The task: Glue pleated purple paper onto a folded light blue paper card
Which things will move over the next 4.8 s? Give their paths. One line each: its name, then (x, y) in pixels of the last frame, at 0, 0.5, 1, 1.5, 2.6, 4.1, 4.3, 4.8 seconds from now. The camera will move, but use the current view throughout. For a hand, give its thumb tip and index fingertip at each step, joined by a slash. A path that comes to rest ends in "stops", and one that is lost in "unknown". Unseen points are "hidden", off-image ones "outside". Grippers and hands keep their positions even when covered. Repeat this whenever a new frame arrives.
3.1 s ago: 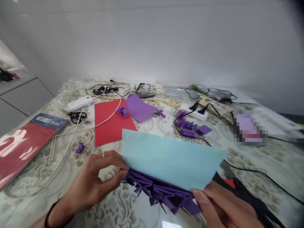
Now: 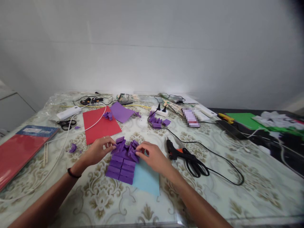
light blue card with pleated purple paper: (132, 167) (131, 166) (132, 163) (132, 160) (132, 165) stops
left hand: (116, 147)/(116, 148) (120, 157)/(122, 154) (117, 158)/(121, 160) (106, 176)/(112, 178) (118, 151)/(122, 150) (113, 160)/(116, 163) (106, 161)/(108, 165) (116, 167)/(118, 170)
right hand: (136, 152)/(136, 154) (129, 154)/(128, 153) (131, 149)/(132, 150) (137, 134)/(139, 134) (129, 154)/(128, 154) (132, 166)/(131, 168) (143, 169)/(141, 171) (131, 170)/(130, 170)

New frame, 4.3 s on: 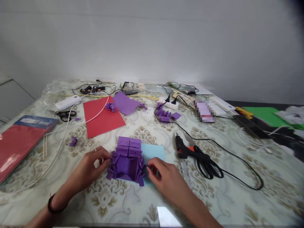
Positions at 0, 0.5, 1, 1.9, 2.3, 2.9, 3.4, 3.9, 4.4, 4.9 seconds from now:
left hand: (108, 159)/(110, 162) (119, 165)/(121, 168) (127, 164)/(131, 166) (129, 164)/(131, 166) (132, 175)/(134, 172) (128, 184)/(131, 191) (127, 174)/(131, 171) (129, 165)/(130, 165) (128, 172)/(129, 177) (129, 165)/(128, 171)
right hand: (149, 167)/(147, 169) (135, 167)/(134, 168) (138, 176)/(135, 174) (138, 173)/(137, 173) (140, 165)/(136, 162) (144, 152)/(145, 156) (133, 168)/(131, 169) (136, 160)/(134, 160) (139, 154)/(140, 157) (136, 161)/(137, 164)

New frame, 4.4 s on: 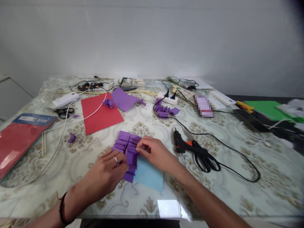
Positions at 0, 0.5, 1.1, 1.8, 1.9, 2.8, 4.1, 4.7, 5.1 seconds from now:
left hand: (126, 166)/(127, 171) (126, 160)/(126, 165) (122, 144)/(125, 138) (127, 140)/(120, 143) (125, 142)/(120, 143) (118, 144)/(115, 143) (123, 158)/(126, 142) stops
right hand: (137, 149)/(138, 152) (134, 156)/(135, 158) (138, 143)/(136, 146) (133, 146)/(133, 146) (134, 146)/(134, 146) (138, 141)/(137, 142) (124, 159)/(130, 140) (129, 162)/(130, 141) (131, 164)/(131, 142)

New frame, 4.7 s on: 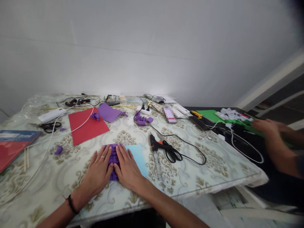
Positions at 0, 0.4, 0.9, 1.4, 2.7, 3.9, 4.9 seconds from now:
light blue card with pleated purple paper: (119, 162) (120, 162) (120, 164) (117, 144) (114, 111) (117, 112) (116, 122)
left hand: (110, 163)/(112, 149) (111, 163)/(112, 149) (109, 155)/(107, 142) (111, 142)/(117, 142) (115, 116)/(112, 107) (111, 110)/(107, 102) (113, 117)/(114, 114)
right hand: (116, 165)/(116, 148) (117, 167)/(117, 148) (127, 187)/(123, 166) (121, 163)/(119, 142) (125, 113)/(124, 104) (119, 111)/(123, 104) (122, 114)/(119, 111)

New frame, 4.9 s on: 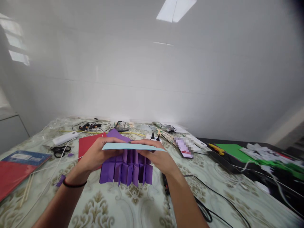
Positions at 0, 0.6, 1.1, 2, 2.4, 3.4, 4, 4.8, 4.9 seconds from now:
light blue card with pleated purple paper: (128, 157) (132, 150) (130, 160) (127, 151) (126, 145) (128, 144) (128, 153) (117, 190) (118, 188)
left hand: (125, 151)/(126, 147) (125, 145)/(126, 147) (123, 150)/(115, 160) (119, 139)/(118, 145) (113, 133)/(118, 135) (124, 143)/(122, 138) (124, 149)/(124, 145) (105, 181)/(102, 174) (105, 195)/(109, 187)
right hand: (135, 149)/(131, 144) (141, 138)/(141, 150) (141, 142)/(148, 157) (158, 133)/(140, 142) (139, 145)/(140, 140) (133, 146)/(138, 137) (137, 145)/(135, 139) (124, 182)/(122, 180) (123, 182)/(123, 180)

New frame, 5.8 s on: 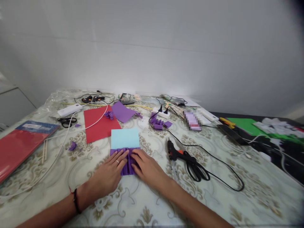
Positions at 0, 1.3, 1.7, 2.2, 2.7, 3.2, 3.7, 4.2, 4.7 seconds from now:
left hand: (116, 172)/(129, 161) (131, 165)/(131, 160) (129, 164)/(136, 151) (131, 168)/(141, 161) (133, 172)/(141, 162) (133, 174)/(140, 161) (133, 174)/(140, 159) (132, 173)/(140, 159) (135, 175)/(139, 159)
right hand: (133, 164)/(127, 156) (132, 166)/(129, 151) (133, 165)/(129, 150) (139, 162)/(135, 146) (130, 137)/(126, 124) (128, 147)/(125, 147) (139, 148)/(133, 143) (139, 149)/(137, 150) (137, 151)/(133, 150)

